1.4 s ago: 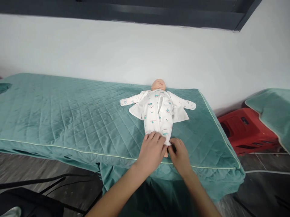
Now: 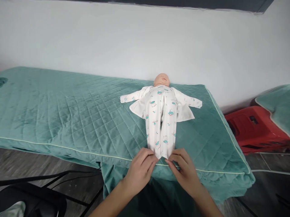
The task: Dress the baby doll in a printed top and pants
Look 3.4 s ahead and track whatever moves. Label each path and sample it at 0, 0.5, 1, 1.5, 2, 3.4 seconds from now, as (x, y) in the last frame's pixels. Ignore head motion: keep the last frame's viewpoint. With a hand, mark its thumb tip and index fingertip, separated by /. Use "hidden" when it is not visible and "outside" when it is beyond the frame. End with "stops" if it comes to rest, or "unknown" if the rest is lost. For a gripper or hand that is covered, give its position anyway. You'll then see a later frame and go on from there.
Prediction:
left hand: (155, 160)/(158, 161) (144, 134)/(145, 129) (150, 127)/(154, 124) (156, 120)/(158, 115) (156, 120)/(158, 113) (152, 118)/(153, 118)
right hand: (168, 160)/(169, 162) (179, 145)/(177, 144) (173, 125)/(167, 119) (169, 122)/(165, 116) stops

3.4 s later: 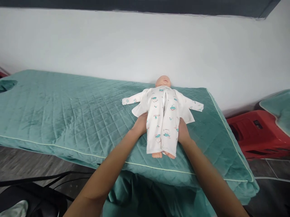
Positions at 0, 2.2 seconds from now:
left hand: (154, 122)/(154, 121) (139, 114)/(139, 111)
right hand: (170, 124)/(167, 120) (193, 113)/(191, 115)

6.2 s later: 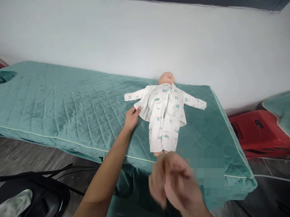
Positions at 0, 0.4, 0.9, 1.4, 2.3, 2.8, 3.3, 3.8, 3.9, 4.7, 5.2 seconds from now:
left hand: (141, 107)/(142, 105) (141, 107)/(142, 105) (141, 108)/(142, 108) (145, 146)/(150, 142) (147, 160)/(151, 156) (148, 160)/(151, 158) (148, 154)/(154, 154) (148, 153)/(153, 153) (149, 155)/(154, 153) (149, 165)/(153, 161) (149, 159)/(151, 157)

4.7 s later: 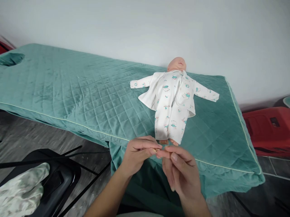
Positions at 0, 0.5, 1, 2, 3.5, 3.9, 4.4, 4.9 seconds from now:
left hand: (155, 150)/(161, 147) (156, 145)/(158, 143) (151, 134)/(154, 140) (150, 88)/(147, 94) (167, 73)/(170, 73) (174, 72)/(174, 73) (173, 72)/(172, 73) (178, 68)/(177, 70)
right hand: (172, 153)/(167, 148) (165, 145)/(163, 138) (168, 143)/(163, 137) (178, 109)/(176, 109) (182, 72)/(184, 76) (181, 74)/(181, 76) (182, 72)/(181, 74) (181, 68)/(180, 69)

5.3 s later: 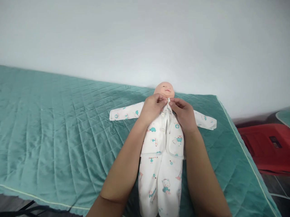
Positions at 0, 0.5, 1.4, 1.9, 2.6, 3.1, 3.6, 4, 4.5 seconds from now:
left hand: (167, 101)/(167, 103) (166, 102)/(169, 102) (165, 105)/(168, 100) (163, 104)/(170, 103) (162, 103)/(169, 102) (160, 105)/(167, 107) (164, 119)/(164, 118) (163, 119)/(162, 120) (165, 113)/(163, 113)
right hand: (169, 103)/(168, 101) (164, 108)/(168, 103) (165, 109)/(168, 103) (172, 105)/(168, 103) (173, 105)/(167, 104) (177, 106)/(173, 103) (170, 121)/(172, 121) (171, 120)/(171, 120) (170, 120)/(169, 117)

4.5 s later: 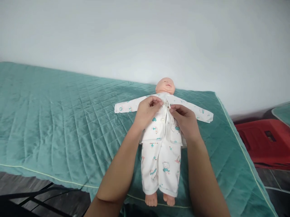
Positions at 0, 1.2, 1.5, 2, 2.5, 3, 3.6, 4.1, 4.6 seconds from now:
left hand: (165, 104)/(164, 104) (168, 109)/(166, 110) (169, 110)/(165, 110) (166, 109)/(164, 109) (167, 108)/(168, 107) (166, 109)/(167, 105) (164, 109)/(165, 107) (165, 122)/(162, 123) (165, 123)/(163, 123)
right hand: (170, 109)/(169, 108) (167, 112)/(168, 109) (165, 114)/(167, 109) (164, 115)/(167, 110) (164, 116)/(167, 110) (164, 116)/(166, 107) (165, 116)/(168, 106) (168, 121)/(175, 128) (168, 117)/(173, 126)

